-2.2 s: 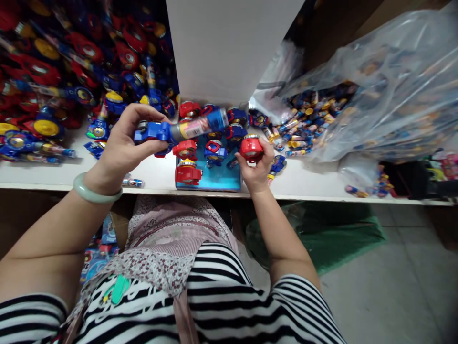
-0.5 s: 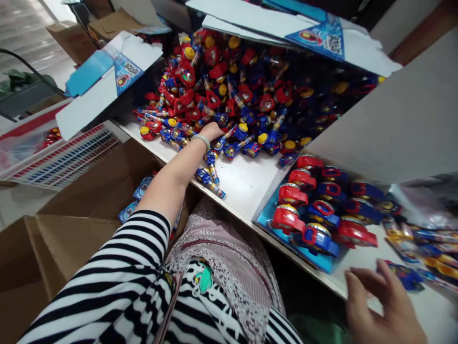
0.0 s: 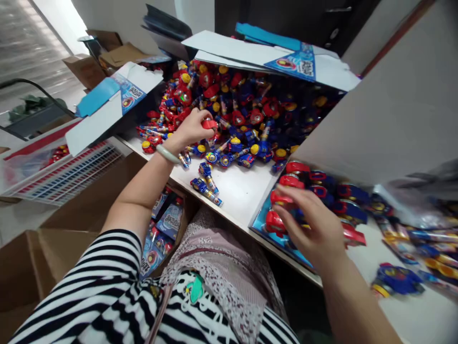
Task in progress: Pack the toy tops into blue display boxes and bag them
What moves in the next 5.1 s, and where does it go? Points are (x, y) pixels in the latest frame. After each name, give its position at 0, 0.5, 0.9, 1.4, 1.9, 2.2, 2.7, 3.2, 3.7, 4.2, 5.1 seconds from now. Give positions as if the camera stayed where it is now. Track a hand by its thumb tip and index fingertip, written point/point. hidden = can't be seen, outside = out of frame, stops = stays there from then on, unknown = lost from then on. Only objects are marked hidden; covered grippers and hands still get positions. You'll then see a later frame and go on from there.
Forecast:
red toy top: (210, 125) (274, 183) (380, 279) (348, 271) (363, 278) stops
blue display box: (304, 212) (304, 212) (304, 212) (304, 212) (308, 216) (318, 212) (319, 216) (317, 208) (316, 213) (321, 212) (317, 216)
left hand: (215, 134)/(213, 123) (297, 227)/(316, 210) (294, 243)/(308, 236) (298, 252)/(313, 239) (386, 52)/(376, 92) (351, 156)/(349, 148) (294, 201)/(308, 180) (281, 201)/(293, 184) (283, 210)/(301, 190) (278, 206)/(299, 192) (277, 215)/(287, 208)

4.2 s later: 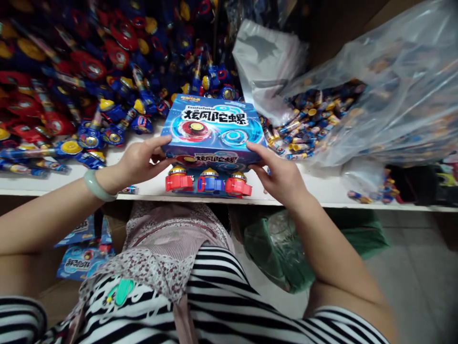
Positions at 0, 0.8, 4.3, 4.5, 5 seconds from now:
blue display box: (212, 143) (215, 148) (193, 155) stops
clear plastic bag: hidden hidden (259, 41) (272, 53) (197, 118)
left hand: (172, 159)/(173, 135) (177, 168)/(181, 156) (136, 177)/(138, 173) (131, 174)/(133, 170) (189, 99)/(194, 11)
right hand: (251, 166)/(243, 143) (250, 174)/(240, 158) unknown

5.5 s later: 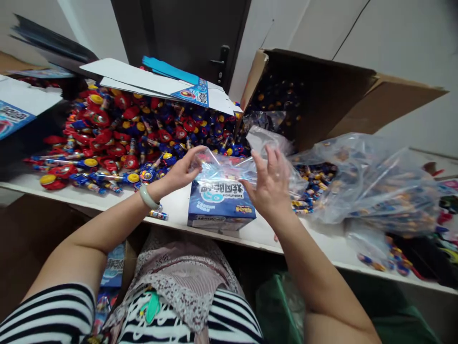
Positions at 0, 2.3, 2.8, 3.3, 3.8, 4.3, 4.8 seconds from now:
clear plastic bag: (225, 177) (230, 153) (231, 153) (233, 149) stops
left hand: (199, 169)/(203, 148) (202, 163)/(201, 168) (194, 177)/(194, 179) (198, 168)/(198, 168) (196, 153)/(197, 155) (203, 160)/(202, 162) (200, 160)/(200, 163)

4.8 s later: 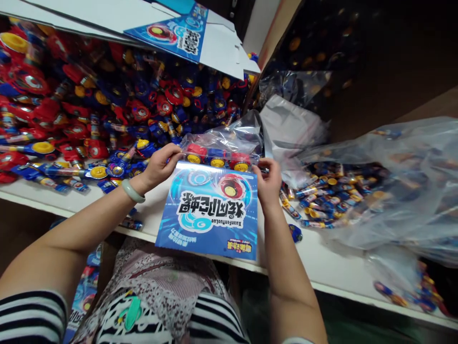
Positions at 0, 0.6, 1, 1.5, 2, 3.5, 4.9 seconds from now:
blue display box: (210, 208) (210, 208) (210, 218) (210, 208) (207, 214) (198, 227) (198, 227)
clear plastic bag: (223, 143) (219, 159) (219, 173) (215, 177) (216, 188) (206, 231) (185, 232)
left hand: (181, 156)/(181, 159) (160, 204)/(171, 202) (151, 232)/(163, 232) (166, 214)/(169, 204) (161, 215)/(163, 215) (151, 246)/(153, 242) (92, 276)/(99, 264)
right hand: (255, 167)/(257, 165) (257, 220)/(252, 216) (257, 254)/(253, 248) (247, 223)/(243, 216) (242, 235)/(236, 232) (224, 269)/(218, 267) (89, 326)/(107, 303)

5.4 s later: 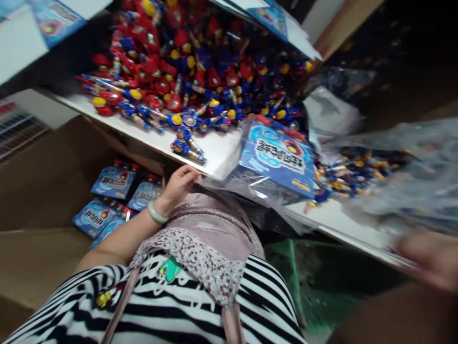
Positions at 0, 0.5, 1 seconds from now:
clear plastic bag: (261, 174) (259, 189) (259, 197)
left hand: (200, 172)/(197, 175) (201, 175)/(197, 170) (174, 180)/(183, 184)

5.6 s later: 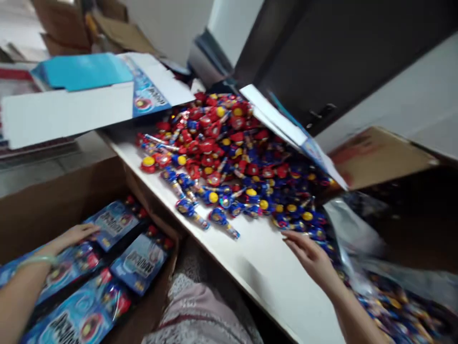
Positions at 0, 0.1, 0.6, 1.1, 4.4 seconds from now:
foldable blue and white box blank: (293, 132) (293, 132) (305, 134) (301, 142) outside
left hand: (114, 220)/(106, 230) (137, 193)/(137, 199) (322, 149)/(314, 148) (330, 155)/(325, 149) outside
right hand: (286, 242)/(282, 236) (307, 211)/(300, 206) (316, 166)/(312, 158) (341, 178)/(348, 167) outside

